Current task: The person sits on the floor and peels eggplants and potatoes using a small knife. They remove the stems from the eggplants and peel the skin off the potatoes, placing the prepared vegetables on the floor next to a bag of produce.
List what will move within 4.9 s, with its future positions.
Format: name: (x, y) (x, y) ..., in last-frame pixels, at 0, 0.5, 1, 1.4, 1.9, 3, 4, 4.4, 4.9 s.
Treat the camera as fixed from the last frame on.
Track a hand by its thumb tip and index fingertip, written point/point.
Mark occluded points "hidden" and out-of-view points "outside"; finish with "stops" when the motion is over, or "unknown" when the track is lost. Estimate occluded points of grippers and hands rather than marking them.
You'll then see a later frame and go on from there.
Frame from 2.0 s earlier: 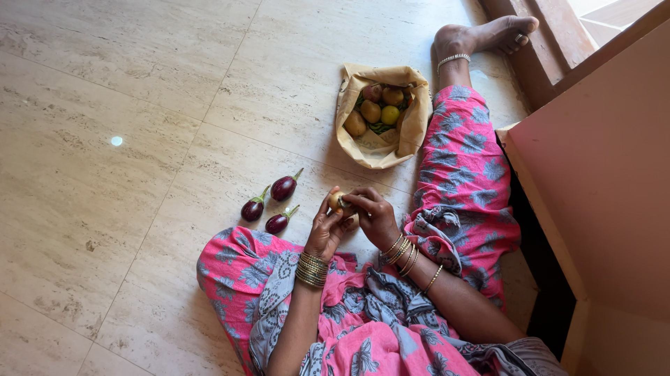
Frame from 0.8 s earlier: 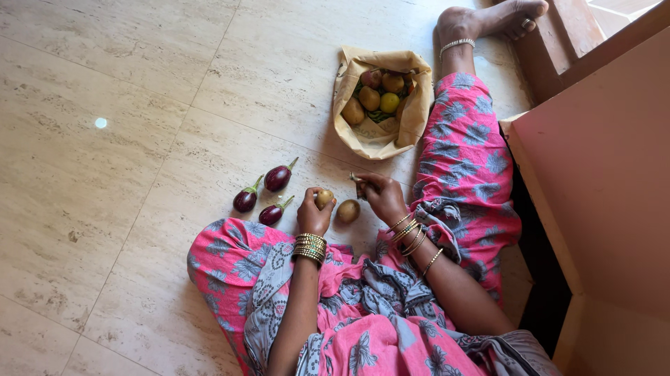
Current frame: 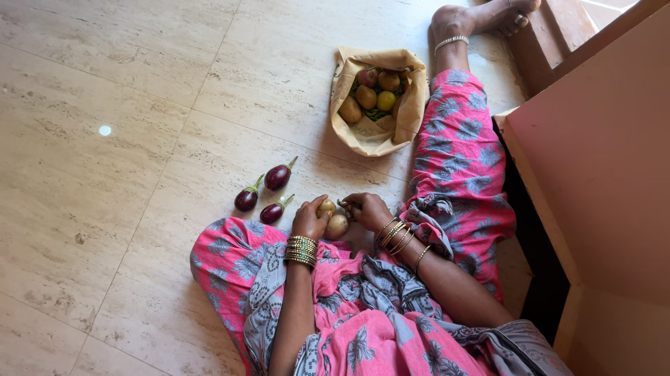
small tan potato: (326, 208) (312, 211) (313, 228) (313, 228) (313, 228) (313, 228) hidden hidden hidden
round brown potato: (336, 226) (341, 241) stops
yellow-green round tomato: (385, 100) (385, 100) (378, 103) (373, 105) (363, 119) (347, 233) (331, 213) stops
small patterned cloth scrap: (345, 207) (343, 197) (378, 99) (372, 114) (364, 134) (348, 221) (336, 222) (333, 218) (329, 221)
left hand: (330, 214)/(326, 196) (326, 209)/(312, 190) (371, 113)/(372, 110) (363, 104)/(366, 109) (351, 118)/(355, 115) (336, 231)/(342, 221) (319, 217)/(326, 207) (321, 215)/(326, 201) (323, 217)/(326, 200)
right hand: (348, 209)/(343, 204) (347, 195)/(340, 189) (380, 97)/(380, 88) (381, 95)/(388, 88) (374, 128)/(372, 125) (358, 228)/(345, 216) (354, 224)/(340, 215) (352, 221)/(339, 212) (348, 224)/(334, 214)

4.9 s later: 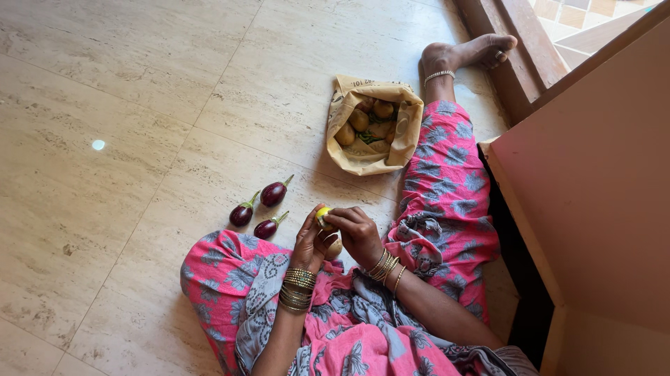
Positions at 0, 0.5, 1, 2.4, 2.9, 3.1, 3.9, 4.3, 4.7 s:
left hand: (318, 222)/(321, 206) (319, 220)/(325, 207) (314, 220)/(320, 210) (315, 221)/(324, 213) (311, 219)/(321, 214) (312, 219)/(320, 216) (319, 222)/(323, 211) (339, 231)/(329, 212) (339, 229)/(325, 209)

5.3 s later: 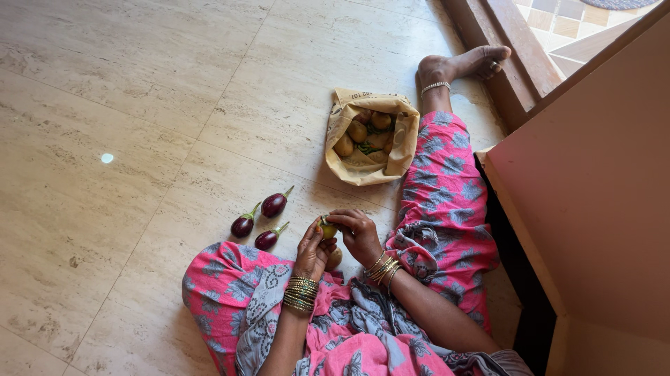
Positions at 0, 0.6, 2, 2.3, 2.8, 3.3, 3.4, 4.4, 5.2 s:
left hand: (317, 230)/(320, 217) (312, 228)/(317, 220) (315, 227)/(318, 218) (315, 227)/(319, 217) (311, 226)/(318, 219) (305, 225)/(314, 221) (308, 225)/(319, 220) (317, 229)/(319, 218) (317, 229)/(319, 216)

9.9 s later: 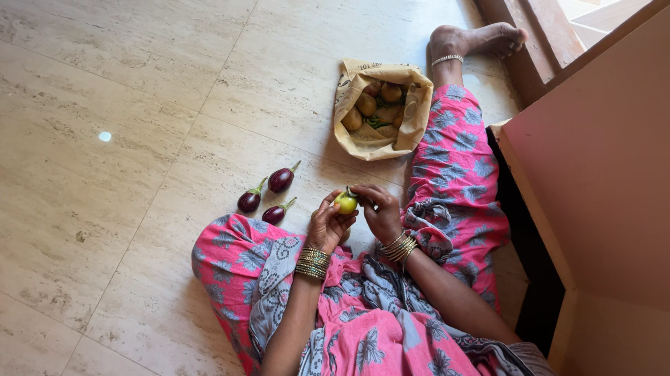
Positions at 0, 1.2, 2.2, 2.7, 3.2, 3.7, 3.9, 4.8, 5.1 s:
yellow-green round tomato: (345, 204) (337, 206) (336, 178) (339, 163) (334, 172) stops
oval golden-brown potato: (365, 104) (365, 104) (365, 104) (365, 104) (370, 101) (375, 130) (352, 191) (339, 226) (340, 229)
small patterned cloth scrap: (352, 194) (338, 197) (373, 170) (374, 144) (396, 122) (397, 121) (363, 166) (338, 240) (343, 234)
left hand: (333, 204)/(339, 192) (333, 202)/(338, 191) (351, 179)/(335, 162) (354, 150)/(343, 134) (378, 111)/(382, 90) (389, 129)/(379, 109) (358, 182)/(359, 173) (356, 242)/(340, 216) (358, 244)/(341, 216)
right hand: (364, 201)/(352, 189) (357, 207)/(346, 195) (377, 168)/(375, 161) (380, 146)/(377, 135) (402, 117)/(403, 110) (398, 125)/(398, 116) (369, 165)/(365, 154) (350, 243)/(341, 230) (358, 240)/(347, 228)

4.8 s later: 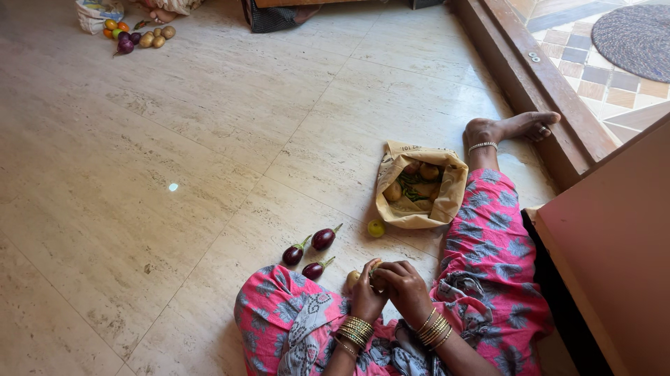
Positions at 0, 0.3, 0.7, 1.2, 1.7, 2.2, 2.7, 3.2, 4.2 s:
small patterned cloth scrap: (375, 279) (380, 274) (374, 274) (369, 272) (368, 267) (375, 258) (384, 254) (381, 256) (371, 258)
left hand: (391, 286)/(378, 260) (393, 288)/(379, 261) (389, 283)/(376, 258) (384, 275)/(373, 250) (386, 275)/(376, 250) (387, 278)/(377, 252) (386, 279)/(378, 252) (363, 258)/(377, 262) (354, 258)/(375, 261)
right hand: (386, 283)/(379, 270) (394, 282)/(384, 269) (388, 279)/(380, 267) (383, 275)/(373, 266) (382, 273)/(373, 263) (387, 267)/(378, 256) (393, 262)/(384, 251) (389, 265)/(380, 252) (384, 271)/(374, 258)

